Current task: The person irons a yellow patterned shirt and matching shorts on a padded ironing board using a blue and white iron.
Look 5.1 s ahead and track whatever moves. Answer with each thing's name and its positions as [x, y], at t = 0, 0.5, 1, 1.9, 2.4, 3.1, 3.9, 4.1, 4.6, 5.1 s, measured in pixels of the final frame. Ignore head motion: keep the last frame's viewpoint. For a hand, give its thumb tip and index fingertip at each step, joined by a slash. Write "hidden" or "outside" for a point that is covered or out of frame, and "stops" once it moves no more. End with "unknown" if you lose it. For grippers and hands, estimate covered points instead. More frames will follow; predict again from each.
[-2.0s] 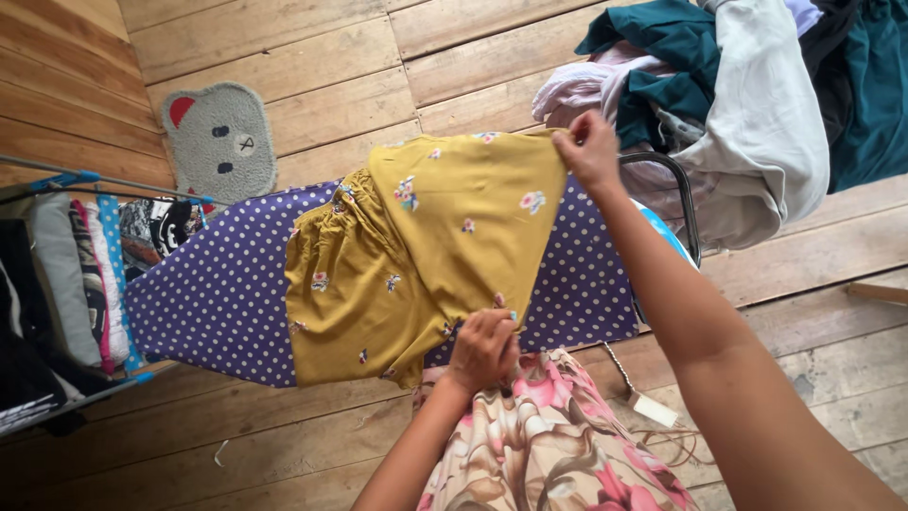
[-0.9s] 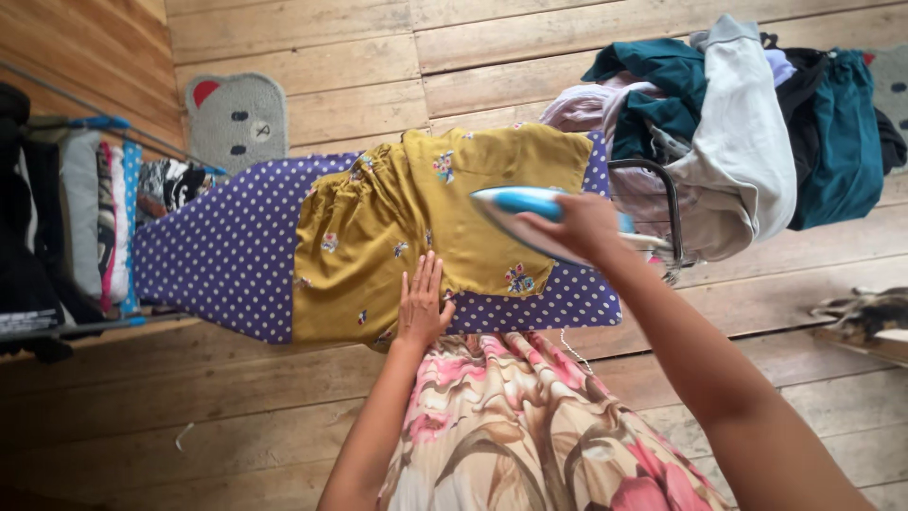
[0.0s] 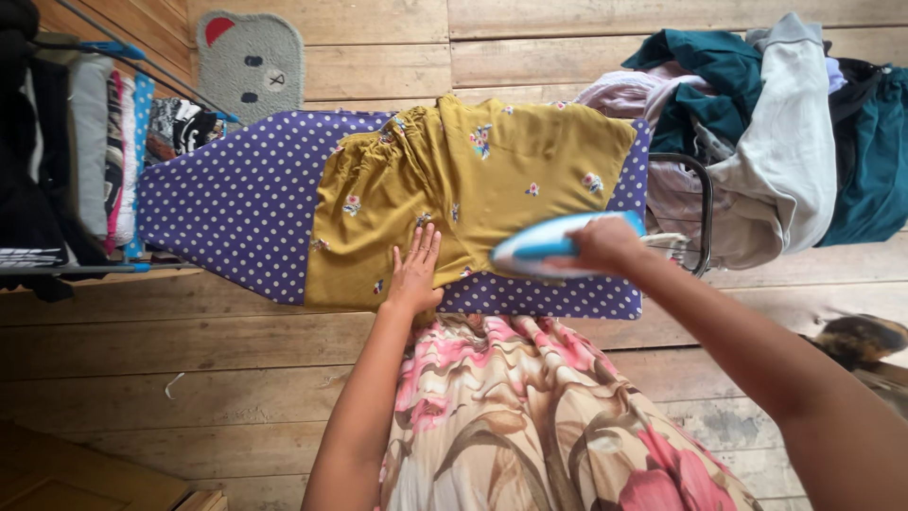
yellow floral shorts: [448, 202] [454, 207] [459, 200] [444, 213] [420, 258] [439, 262] [438, 248] [457, 208] [442, 219] [436, 232]
blue and white iron: [565, 247] [565, 253] [701, 215] [683, 242] stops
left hand: [439, 290]/[436, 229] [438, 292]/[437, 231] [422, 295]/[430, 245] [309, 260]/[305, 260] [333, 213]/[319, 206] [311, 253]/[312, 234] [339, 159]/[340, 153] [365, 106]/[363, 108] [481, 239]/[499, 212] [537, 236]/[548, 209]
right hand: [549, 270]/[575, 249] [542, 267]/[566, 248] [700, 190]/[712, 219] [578, 233]/[595, 214] [518, 256]/[537, 249] [594, 230]/[590, 230] [556, 155]/[568, 152] [560, 120]/[575, 120] [591, 239]/[623, 228] [594, 246]/[597, 257]

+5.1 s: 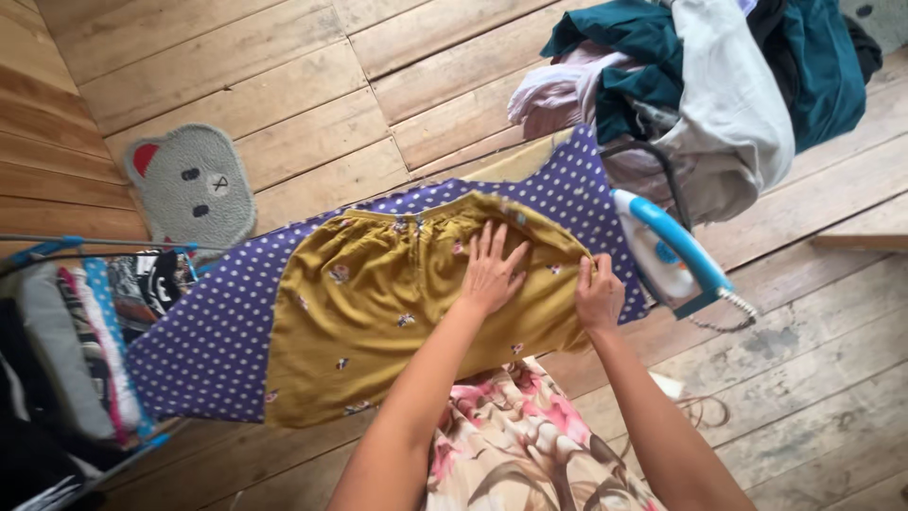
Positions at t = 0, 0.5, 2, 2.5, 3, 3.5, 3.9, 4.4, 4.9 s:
yellow floral shorts: [426, 301] [432, 289] [437, 287] [430, 285] [438, 279] [437, 283] [437, 280] [440, 289] [436, 315]
blue and white iron: [670, 255] [670, 255] [483, 231] [494, 257] [481, 292] [465, 273] [480, 301] [549, 287] [586, 309]
left hand: [523, 269]/[524, 238] [548, 236]/[529, 190] [421, 187]/[414, 173] [401, 258]/[393, 236] [375, 298]/[352, 270] [375, 298]/[354, 269] [376, 297]/[353, 268] [466, 314]/[457, 295] [495, 352]/[497, 337]
right hand: [581, 257]/[588, 264] [664, 230]/[685, 208] [480, 233]/[506, 223] [485, 265]/[511, 254] [481, 290]/[505, 284] [460, 260]/[487, 254] [465, 297]/[491, 285] [552, 267]/[573, 273] [581, 293]/[601, 297]

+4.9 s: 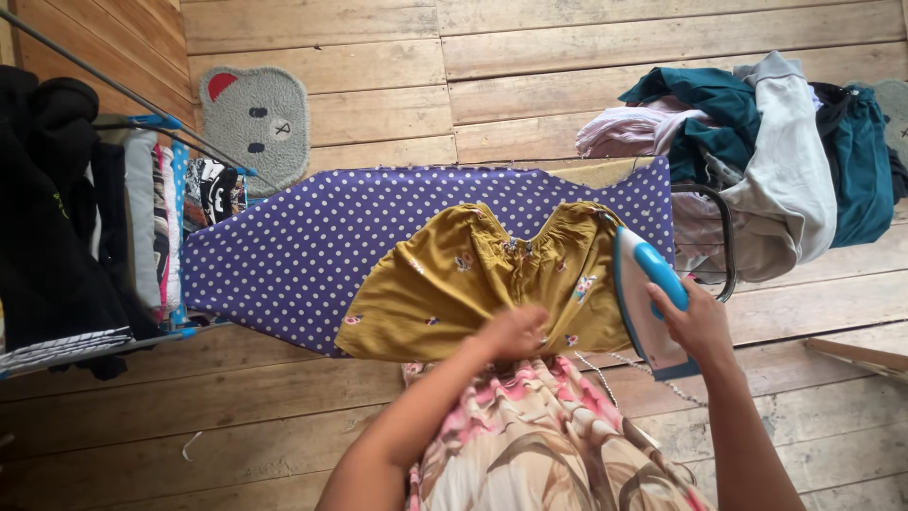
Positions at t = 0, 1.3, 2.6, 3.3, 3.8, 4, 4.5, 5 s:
yellow floral shorts: [490, 287] [533, 271] [505, 277] [726, 76] [554, 196] [547, 241] [526, 241] [510, 248]
blue and white iron: [653, 301] [503, 252] [711, 289] stops
left hand: [537, 334]/[541, 322] [429, 224]/[422, 232] [497, 218]/[494, 192] outside [437, 242]/[453, 226] [439, 264]/[426, 260] [427, 288]/[420, 302] [403, 263]/[409, 271]
right hand: [648, 288]/[662, 299] [482, 229]/[509, 230] [714, 265]/[736, 250] [822, 171]/[840, 151] [632, 317]/[625, 307] [613, 340]/[619, 318] [623, 317]/[632, 316] [613, 213]/[618, 216]

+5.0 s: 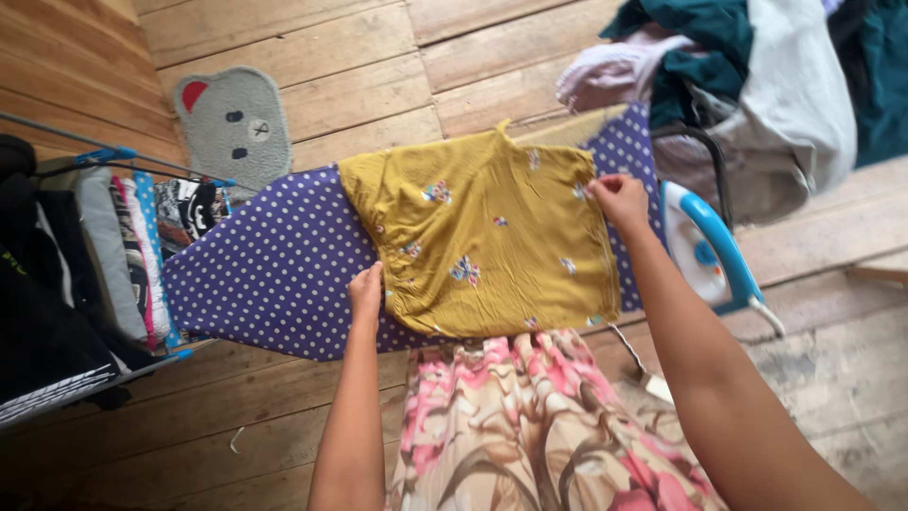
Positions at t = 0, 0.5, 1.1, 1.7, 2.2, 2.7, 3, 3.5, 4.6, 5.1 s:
yellow floral shorts: [485, 234] [498, 204] [491, 212] [501, 215] [482, 217] [498, 220] [493, 217] [487, 214] [488, 209] [493, 206]
blue and white iron: [707, 250] [707, 250] [707, 250] [715, 259] [579, 235] [584, 157] [567, 177] [573, 178] [554, 189] [589, 179]
left hand: [378, 263]/[387, 269] [376, 203]/[370, 208] [386, 267]/[377, 272] [525, 286]/[514, 242] [528, 290]/[499, 241] stops
right hand: [591, 185]/[598, 187] [605, 96]/[615, 100] [608, 259]/[619, 248] [728, 245]/[739, 271] [588, 228]/[606, 229] [575, 155]/[603, 144] [564, 187]/[583, 163] [558, 161]/[584, 158] [550, 167]/[565, 172] [592, 159]/[605, 170]

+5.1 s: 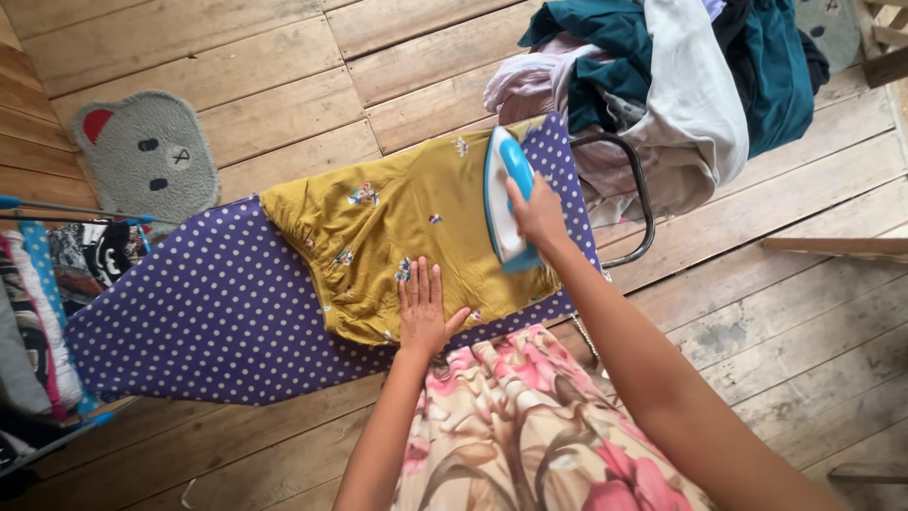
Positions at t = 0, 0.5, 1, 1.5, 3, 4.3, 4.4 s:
blue and white iron: [511, 196] [536, 277] [465, 320] [435, 335] [506, 242] [396, 265] [425, 245]
left hand: [468, 309]/[432, 265] [444, 321]/[405, 286] [323, 335]/[313, 332] [313, 342]/[306, 340] [326, 319]/[321, 329] [301, 278]/[304, 291] [312, 277]/[308, 289]
right hand: [507, 182]/[521, 191] [537, 271]/[554, 260] [467, 346]/[475, 308] [421, 352]/[439, 323] [499, 235]/[526, 235] [386, 286]/[413, 262] [411, 254]/[439, 235]

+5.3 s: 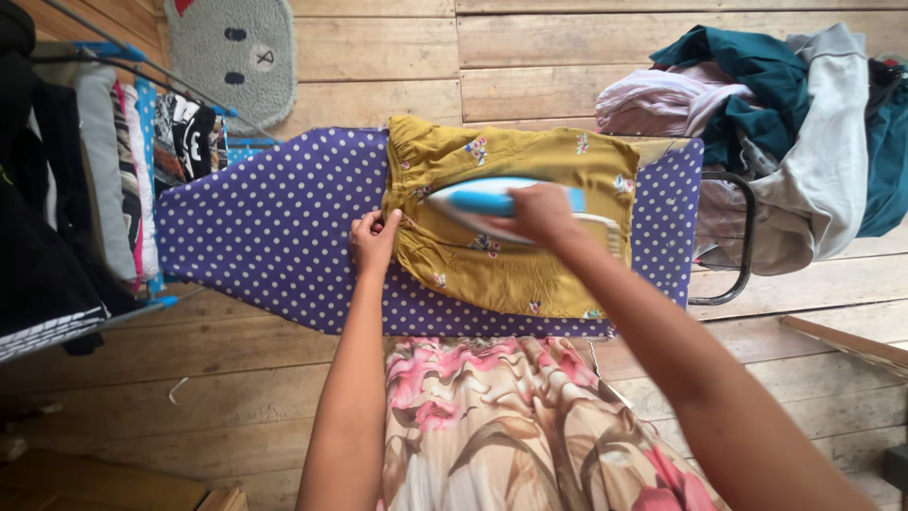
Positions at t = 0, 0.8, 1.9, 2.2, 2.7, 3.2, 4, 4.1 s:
blue and white iron: [504, 209] [490, 205] [546, 230] [547, 253] [465, 248] [466, 250] [501, 237] [478, 237]
left hand: [396, 212]/[387, 216] [401, 213]/[397, 212] [401, 233]/[395, 232] [394, 233]/[385, 230] [391, 244]/[384, 246] [387, 238]/[381, 241] [382, 209]/[382, 212] [385, 209]/[384, 212]
right hand: [482, 222]/[513, 209] [465, 217]/[497, 211] [531, 228]/[563, 230] [529, 282]/[562, 269] [438, 283]/[471, 265] [444, 281]/[478, 265] [478, 253]/[513, 246] [451, 251]/[488, 244]

